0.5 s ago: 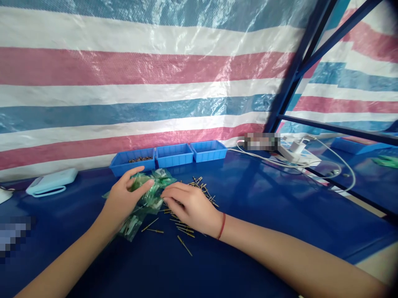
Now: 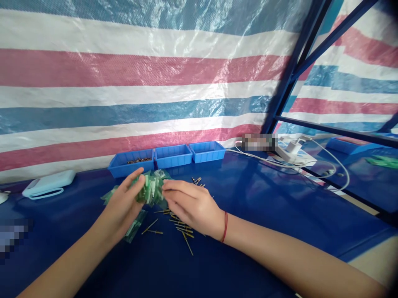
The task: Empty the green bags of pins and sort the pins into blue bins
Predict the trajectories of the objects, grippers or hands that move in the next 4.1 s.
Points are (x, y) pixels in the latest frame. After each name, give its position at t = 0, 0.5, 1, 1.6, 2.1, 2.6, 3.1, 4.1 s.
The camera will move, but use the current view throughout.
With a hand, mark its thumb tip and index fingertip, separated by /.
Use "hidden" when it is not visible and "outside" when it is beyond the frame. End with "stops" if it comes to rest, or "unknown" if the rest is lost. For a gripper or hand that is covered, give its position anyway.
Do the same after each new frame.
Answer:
bunch of green plastic bags: (144, 195) (143, 196) (127, 209) (114, 219) (116, 198) stops
pile of brass pins: (184, 217) (184, 217) (184, 217) (176, 211) (177, 213) (176, 207) (172, 206) (177, 208)
right hand: (170, 200)/(161, 198) (168, 205)/(156, 195) (183, 185)/(177, 178) (177, 224)/(169, 187) (193, 245)/(172, 192) (173, 222)/(167, 205) (173, 211)/(172, 210) (173, 194)/(171, 195)

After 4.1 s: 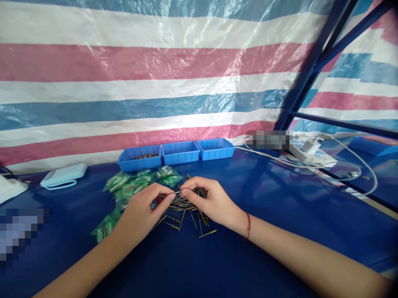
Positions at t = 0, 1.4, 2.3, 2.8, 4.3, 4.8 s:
left hand: (172, 196)/(173, 198) (178, 198)/(182, 193) (180, 194)/(181, 191) (180, 197)/(184, 189) (183, 171)/(183, 167) (182, 194)/(183, 195)
right hand: (183, 191)/(181, 193) (189, 202)/(191, 207) (189, 191)/(185, 195) (185, 192)/(184, 196) (196, 203)/(197, 209) (194, 187)/(188, 192)

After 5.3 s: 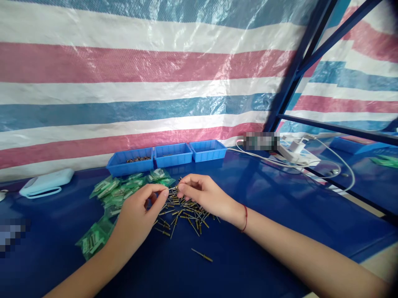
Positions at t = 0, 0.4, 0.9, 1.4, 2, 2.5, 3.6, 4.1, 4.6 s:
brass pin: (173, 188) (180, 179) (180, 159) hidden hidden hidden hidden hidden hidden
brass pin: (202, 255) (202, 255) (202, 255) (189, 228) (175, 201) (179, 197) hidden hidden hidden
left hand: (167, 192)/(167, 194) (171, 202)/(174, 194) (177, 220)/(181, 215) (189, 226)/(190, 228) (177, 204)/(177, 200) (174, 200)/(175, 198) (178, 217)/(179, 221) (173, 204)/(176, 201) (169, 201)/(173, 199)
right hand: (177, 187)/(178, 190) (184, 179)/(180, 180) (183, 163)/(179, 163) (186, 194)/(186, 201) (182, 201)/(181, 208) (181, 197)/(183, 204) (179, 196)/(177, 202) (180, 203)/(177, 205) (180, 196)/(180, 196)

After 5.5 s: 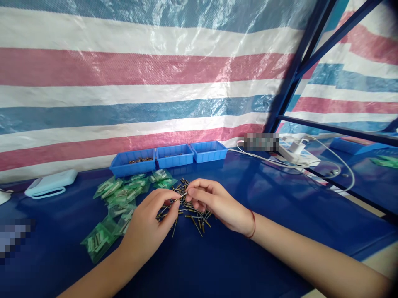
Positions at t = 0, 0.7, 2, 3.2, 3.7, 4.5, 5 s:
brass pin: (183, 196) (177, 146) hidden hidden hidden hidden hidden
brass pin: hidden hidden hidden hidden hidden (182, 197) (185, 154)
left hand: (175, 203)/(180, 199) (185, 222)/(190, 216) (179, 205)/(182, 204) (178, 210)/(182, 211) (179, 210)/(181, 207) (178, 201)/(180, 200) (184, 214)/(190, 207)
right hand: (186, 191)/(186, 194) (178, 150)/(174, 150) (187, 194)/(191, 202) (188, 204)/(185, 202) (188, 199)/(189, 202) (184, 196)/(186, 203) (189, 157)/(184, 157)

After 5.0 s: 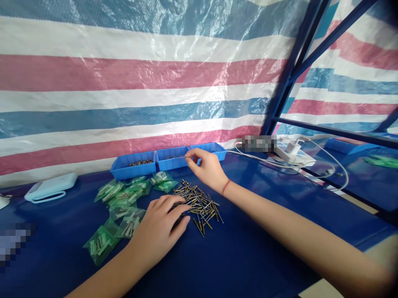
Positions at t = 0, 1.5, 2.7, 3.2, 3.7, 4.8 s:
left hand: (185, 215)/(191, 208) (182, 216)/(186, 217) (163, 163)/(161, 162) (164, 162)/(162, 161) (181, 173)/(179, 167) (183, 210)/(187, 209)
right hand: (189, 159)/(185, 159) (184, 167)/(184, 166) (186, 172)/(184, 173) (206, 154)/(202, 154) (194, 173)/(192, 172) (183, 170)/(181, 170)

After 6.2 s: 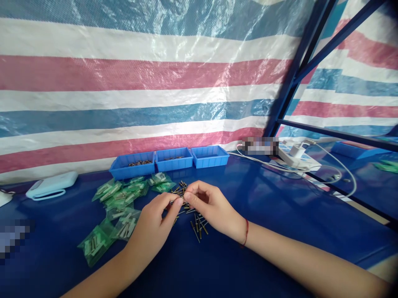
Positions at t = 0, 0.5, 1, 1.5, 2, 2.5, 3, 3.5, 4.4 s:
brass pin: (183, 198) (192, 163) hidden hidden hidden hidden hidden hidden hidden
brass pin: hidden hidden hidden (185, 212) (185, 202) (186, 199) (182, 154) hidden hidden
left hand: (181, 201)/(182, 207) (183, 212)/(187, 200) (183, 219)/(188, 218) (182, 215)/(184, 213) (181, 206)/(184, 211) (180, 205)/(182, 205) (200, 240)/(207, 230) (191, 232)/(195, 236) (181, 203)/(183, 207)
right hand: (184, 194)/(186, 199) (191, 165)/(189, 165) (186, 193)/(183, 196) (191, 210)/(185, 213) (185, 204)/(185, 203) (188, 196)/(188, 196) (187, 156)/(183, 156) (182, 175)/(176, 174) (188, 200)/(188, 204)

